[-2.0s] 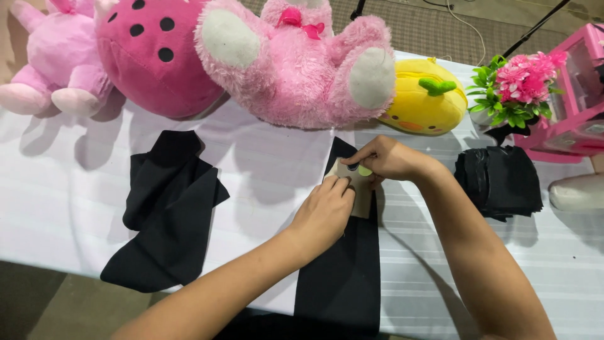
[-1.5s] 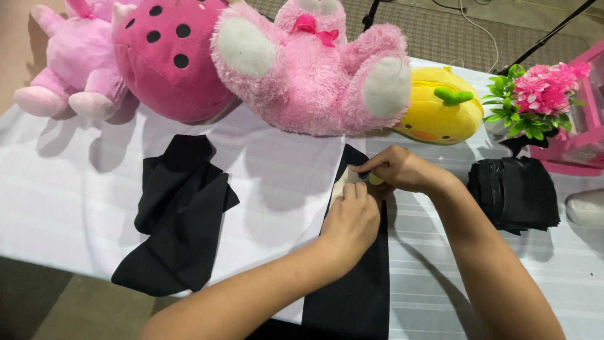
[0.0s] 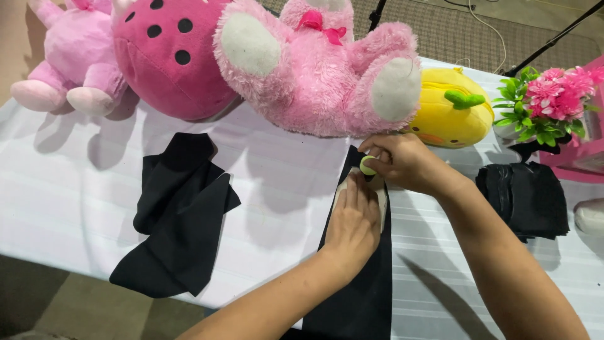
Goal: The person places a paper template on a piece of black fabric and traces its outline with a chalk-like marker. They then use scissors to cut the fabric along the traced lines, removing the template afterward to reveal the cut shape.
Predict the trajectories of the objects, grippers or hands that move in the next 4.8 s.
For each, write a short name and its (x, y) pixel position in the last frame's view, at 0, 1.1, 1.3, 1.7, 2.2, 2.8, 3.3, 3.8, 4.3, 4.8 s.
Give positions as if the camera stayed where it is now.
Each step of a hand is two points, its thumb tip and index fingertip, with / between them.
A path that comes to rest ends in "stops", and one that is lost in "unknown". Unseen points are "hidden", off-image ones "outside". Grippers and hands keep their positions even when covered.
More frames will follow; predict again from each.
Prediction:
beige paper template: (361, 199) (359, 202) (359, 203) (358, 204) (358, 205) (360, 202) (362, 200) (302, 186) (298, 183) (292, 180)
yellow-green tailor's chalk: (368, 165) hidden hidden hidden (329, 184) (324, 192) (408, 171) (421, 179) stops
left hand: (372, 211)/(370, 191) (368, 218)/(364, 219) (368, 219)/(363, 219) (367, 222)/(363, 217) (373, 219)/(368, 202) (369, 221)/(366, 215) (369, 207)/(367, 184) (274, 189)/(283, 169) (321, 182)/(331, 179) (355, 185)/(364, 176)
right hand: (368, 161)/(362, 153) (344, 177)/(350, 180) (352, 176)/(352, 174) (349, 173)/(353, 174) (333, 178)/(337, 183) (330, 184)/(328, 190) (415, 160)/(409, 158) (436, 175)/(441, 156) (442, 208)/(450, 200) (446, 210)/(453, 198)

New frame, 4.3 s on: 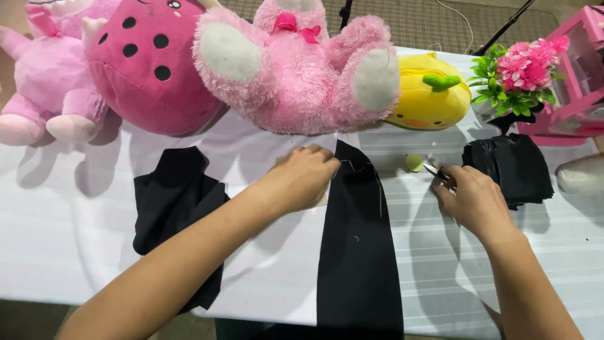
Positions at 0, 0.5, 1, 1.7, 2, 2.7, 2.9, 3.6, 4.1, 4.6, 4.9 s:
beige paper template: (295, 182) (290, 179) (290, 179) (290, 179) (293, 181) (299, 185) (299, 184) (303, 178) (301, 180) (334, 173) (365, 183)
small black thread snips: (440, 176) (441, 179) (430, 160) (418, 181) (404, 190) (408, 186) (408, 186) (409, 185) (412, 184) stops
left hand: (317, 177)/(326, 174) (351, 176)/(357, 166) (341, 171)/(352, 160) (346, 167)/(355, 170) (342, 177)/(349, 176) (285, 200)/(282, 162) (289, 203)/(282, 163) (293, 201)/(283, 164) (294, 202)/(286, 161) (319, 179)/(332, 160) (360, 181)/(371, 153)
right hand: (436, 187)/(442, 178) (440, 188)/(445, 176) (432, 164)/(439, 162) (397, 186)/(409, 180) (385, 189)/(392, 190) (390, 184)/(395, 187) (388, 184)/(394, 187) (387, 183)/(394, 184) (393, 184)/(398, 183) (396, 179)/(397, 181) (389, 189)/(386, 195)

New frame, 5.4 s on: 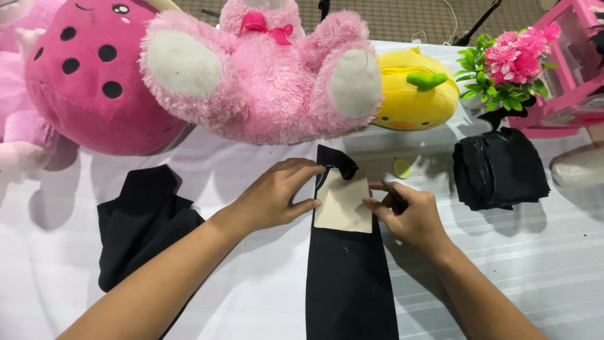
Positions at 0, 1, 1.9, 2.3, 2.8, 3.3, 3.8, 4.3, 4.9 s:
small black thread snips: (394, 197) (372, 223) (370, 226) (372, 226) (377, 218) (378, 221) (374, 226) stops
left hand: (319, 202)/(324, 169) (324, 225)/(328, 165) (319, 246)/(326, 162) stops
right hand: (370, 201)/(370, 189) (358, 230)/(357, 191) (357, 231)/(350, 198) (361, 229)/(351, 197) (361, 230)/(355, 198) (362, 231)/(355, 198) (365, 231)/(353, 203) stops

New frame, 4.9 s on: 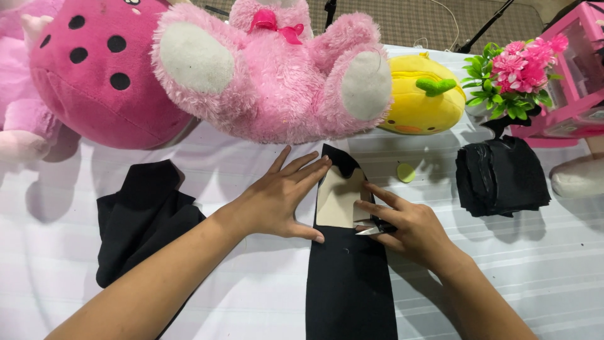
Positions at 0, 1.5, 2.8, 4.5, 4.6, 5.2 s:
beige paper template: (342, 198) (341, 198) (345, 200) (331, 212) stops
small black thread snips: (377, 227) (377, 226) (389, 215) (257, 257) (254, 253) (224, 185)
crumpled black fabric scrap: (145, 222) (145, 222) (145, 222) (127, 241) (121, 250) (133, 227)
left hand: (322, 246)/(330, 161) (323, 246)/(332, 181) (327, 184)/(327, 185) unknown
right hand: (370, 232)/(356, 204) (369, 231)/(356, 204) (372, 211)/(372, 206) (250, 277)/(228, 262) (243, 269)/(243, 271) (212, 191)/(195, 185)

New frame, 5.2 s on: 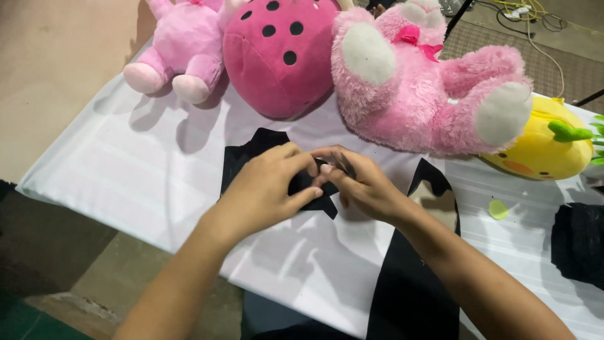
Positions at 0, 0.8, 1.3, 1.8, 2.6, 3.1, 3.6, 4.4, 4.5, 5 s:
beige paper template: (434, 205) (448, 207) (443, 207) (440, 207) (438, 207) (436, 207) (427, 210) (443, 212) stops
small black thread snips: (338, 164) (423, 212) (467, 237) (462, 235) (462, 236) (458, 237) (446, 237) (465, 234) (469, 232) (513, 240)
crumpled black fabric scrap: (267, 175) (279, 169) stops
left hand: (317, 190)/(311, 179) (426, 225)/(442, 176) (414, 248)/(437, 173) (414, 238)/(434, 169) (413, 235)/(434, 176) (415, 232)/(431, 171) (386, 209)/(394, 195) (423, 208)/(440, 215) (423, 209)/(441, 216) (413, 208)/(438, 221)
right hand: (328, 166)/(313, 158) (447, 215)/(460, 200) (432, 241)/(446, 205) (432, 246)/(441, 209) (430, 245)/(439, 208) (431, 244)/(437, 210) (436, 242)/(436, 215) (435, 231)/(441, 212) (441, 227)/(446, 211) (499, 247)/(508, 231)

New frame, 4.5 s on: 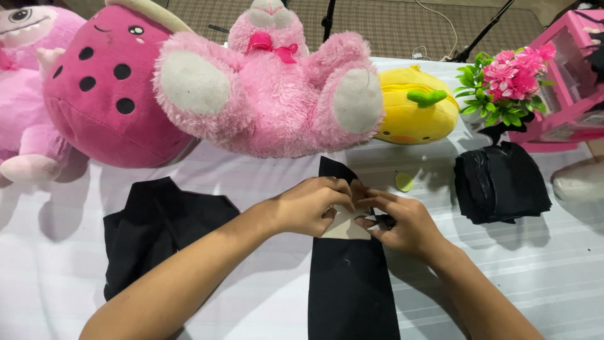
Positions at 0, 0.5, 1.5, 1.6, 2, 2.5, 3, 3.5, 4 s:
yellow-green tailor's chalk: (404, 181) (404, 181) (404, 181) (404, 181) (404, 181) (402, 180) (407, 204) (404, 201) hidden
small black thread snips: (379, 221) (422, 213) (425, 225) stops
left hand: (334, 212)/(353, 212) (327, 212)/(354, 217) (326, 213)/(352, 217) (332, 216)/(351, 215) (332, 216)/(353, 214) (332, 213)/(352, 214) (336, 220)/(356, 215) (347, 238)/(362, 215) (348, 242)/(363, 214)
right hand: (358, 222)/(357, 205) (414, 223)/(421, 203) (452, 181)/(432, 171) (441, 180)/(420, 169) (405, 185)/(414, 174) (400, 187)/(410, 174) (400, 201)/(391, 192) (409, 190)/(401, 191) (393, 202)/(390, 200)

